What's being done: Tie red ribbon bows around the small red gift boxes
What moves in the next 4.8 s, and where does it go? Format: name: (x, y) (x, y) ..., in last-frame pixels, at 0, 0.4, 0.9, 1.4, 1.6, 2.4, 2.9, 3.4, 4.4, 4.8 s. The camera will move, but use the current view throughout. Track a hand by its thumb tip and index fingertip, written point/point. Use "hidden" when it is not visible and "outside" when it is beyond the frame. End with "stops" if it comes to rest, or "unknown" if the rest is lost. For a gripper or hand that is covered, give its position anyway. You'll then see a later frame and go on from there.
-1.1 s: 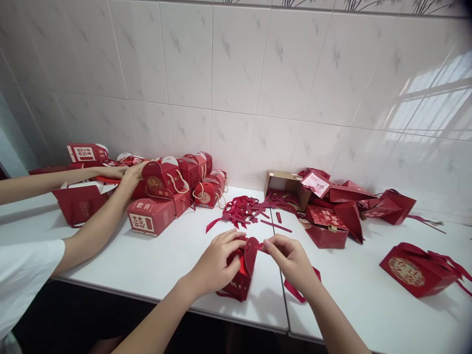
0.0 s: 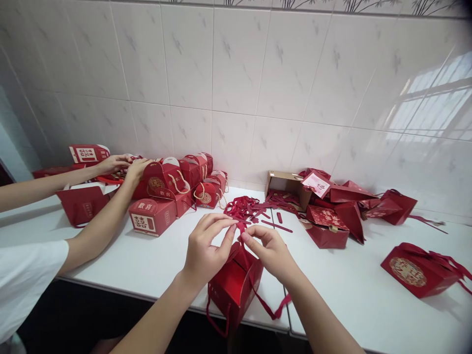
small red gift box with cord handle: (235, 282) (233, 282) (239, 295) (242, 292) (242, 294) (251, 280) (245, 276) stops
red satin ribbon: (269, 310) (277, 265) (229, 253) (224, 252) (223, 257) (251, 260) (252, 261) (251, 263) (249, 259) (244, 255)
left hand: (233, 227)/(237, 225) (223, 261)/(226, 254) (214, 257)/(208, 244) (215, 254)/(213, 244) (225, 245)/(224, 258) (240, 252)/(230, 263) (232, 249)/(217, 264) (230, 258)/(217, 277) (213, 251)/(206, 257) (221, 284)/(223, 299)
right hand: (241, 234)/(240, 243) (318, 232)/(313, 237) (234, 248)/(239, 257) (232, 252)/(236, 260) (229, 251)/(232, 260) (267, 254)/(269, 261) (278, 254)/(289, 272) (275, 255)/(290, 274) (298, 263)/(306, 271) (277, 297)/(278, 313)

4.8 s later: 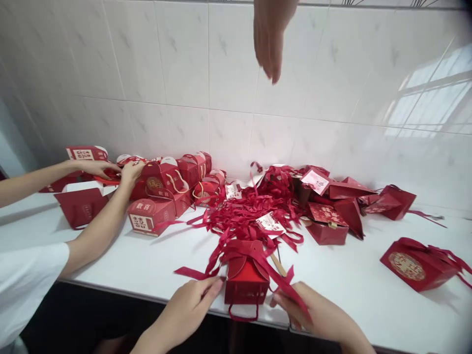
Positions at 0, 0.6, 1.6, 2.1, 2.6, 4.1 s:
loose red satin ribbon: (291, 293) (269, 288) (313, 242) (344, 298) (337, 220) hidden
left hand: (221, 282)/(223, 297) (209, 254)/(202, 247) (210, 259)/(210, 248) (213, 262)/(211, 252) (214, 262)/(212, 252) (216, 175)/(197, 164)
right hand: (277, 294)/(278, 310) (275, 265)/(264, 278) (266, 186)/(268, 193) (274, 299)/(269, 263) (292, 157)/(291, 154) (320, 191)/(313, 187)

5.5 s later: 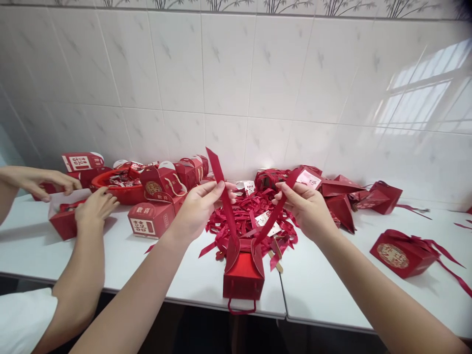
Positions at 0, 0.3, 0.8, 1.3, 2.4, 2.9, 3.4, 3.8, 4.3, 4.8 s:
small red gift box with cord handle: (243, 270) (243, 270) (243, 270) (243, 270) (243, 270) (243, 270) (248, 280) (251, 282) (253, 279) (255, 286)
red satin ribbon: (245, 241) (244, 200) (239, 211) (237, 215) (247, 253) (250, 255) (246, 258) (250, 259) (256, 258) (254, 265)
left hand: (228, 184)/(235, 187) (244, 187)/(245, 206) (232, 190)/(237, 228) (224, 183)/(235, 220) (208, 256)/(205, 257) (232, 246)/(222, 251) (238, 248)/(242, 264) (243, 264)/(256, 259) (248, 266)/(260, 265) (243, 266)/(247, 270)
right hand: (284, 184)/(277, 185) (253, 198)/(254, 206) (258, 210)/(241, 206) (262, 211)/(243, 210) (302, 245)/(298, 237) (269, 252)/(277, 247) (271, 251)/(274, 267) (246, 261)/(245, 265) (262, 266)/(264, 264) (269, 271)/(269, 271)

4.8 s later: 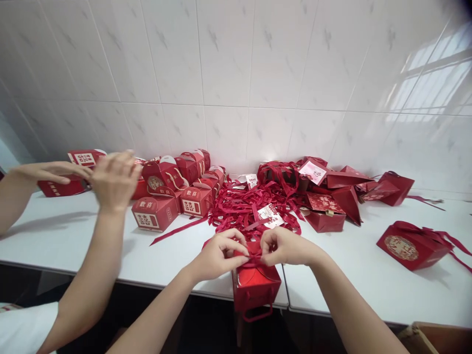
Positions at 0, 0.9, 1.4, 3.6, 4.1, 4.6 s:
small red gift box with cord handle: (256, 278) (254, 276) (250, 276) (401, 252) stops
left hand: (243, 258)/(247, 262) (226, 253)/(224, 260) (212, 245)/(220, 228) unknown
right hand: (270, 263)/(270, 263) (283, 256)/(275, 232) (263, 306)/(267, 239) (257, 250)/(253, 251) unknown

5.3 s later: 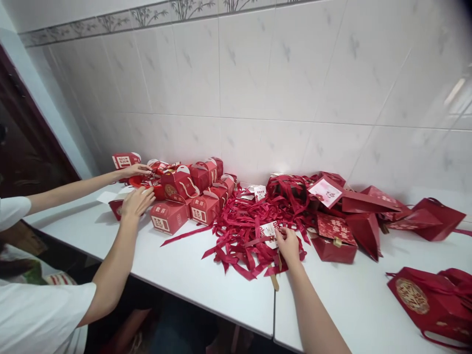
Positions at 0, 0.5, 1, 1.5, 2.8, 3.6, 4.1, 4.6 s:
white printed tag cards: (270, 234) (273, 233) (286, 225) (296, 222) (278, 222) (290, 188) (270, 197) (277, 196)
white card with red print: (260, 193) (260, 193) (260, 193) (260, 193) (260, 187) (262, 195) (268, 196) (276, 195)
white card with red print: hidden hidden hidden hidden hidden (247, 176) (247, 176) (251, 190)
left hand: (171, 205)/(189, 212) (258, 241)/(256, 239) (264, 204)/(260, 212) (283, 214)/(282, 210) (255, 184)/(253, 183) (262, 188)/(262, 186) (265, 191)/(264, 195) (244, 198)/(250, 192)
right hand: (277, 229)/(279, 229) (280, 230)/(283, 231) (293, 222)/(293, 220) (304, 218)/(303, 216) (286, 218)/(286, 221) (297, 184)/(300, 185) (273, 194)/(272, 195) (282, 194)/(281, 194)

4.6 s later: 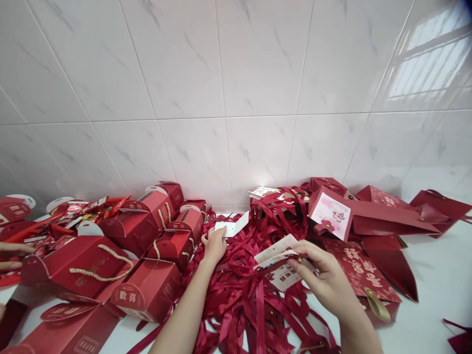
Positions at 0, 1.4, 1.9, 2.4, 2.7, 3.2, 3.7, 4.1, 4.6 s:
white printed tag cards: (280, 265) (284, 257) (269, 266) (342, 243) (354, 241) (335, 248) (314, 265) (345, 269) (334, 264)
white card with red print: (230, 227) (218, 233) (241, 222) (360, 230) hidden hidden hidden hidden hidden
white card with red print: (263, 193) (263, 193) (263, 193) (263, 193) (263, 192) (304, 229) (304, 241) hidden hidden
white card with red print: hidden hidden hidden hidden hidden (289, 222) (289, 222) (274, 224) (270, 227)
left hand: (223, 240)/(229, 228) (216, 233)/(212, 226) (229, 226)/(221, 226) (243, 199)/(238, 201) (254, 190)/(251, 189) (286, 234)/(278, 234) (284, 244)/(276, 245) (267, 228)/(260, 221) (265, 226)/(262, 223)
right hand: (290, 261)/(287, 261) (295, 261)/(292, 251) (277, 262)/(276, 262) (354, 247)/(356, 232) (374, 242)/(428, 228) (337, 249)/(345, 256) (329, 266)/(323, 262) (367, 263)/(369, 240) (354, 259)/(352, 223)

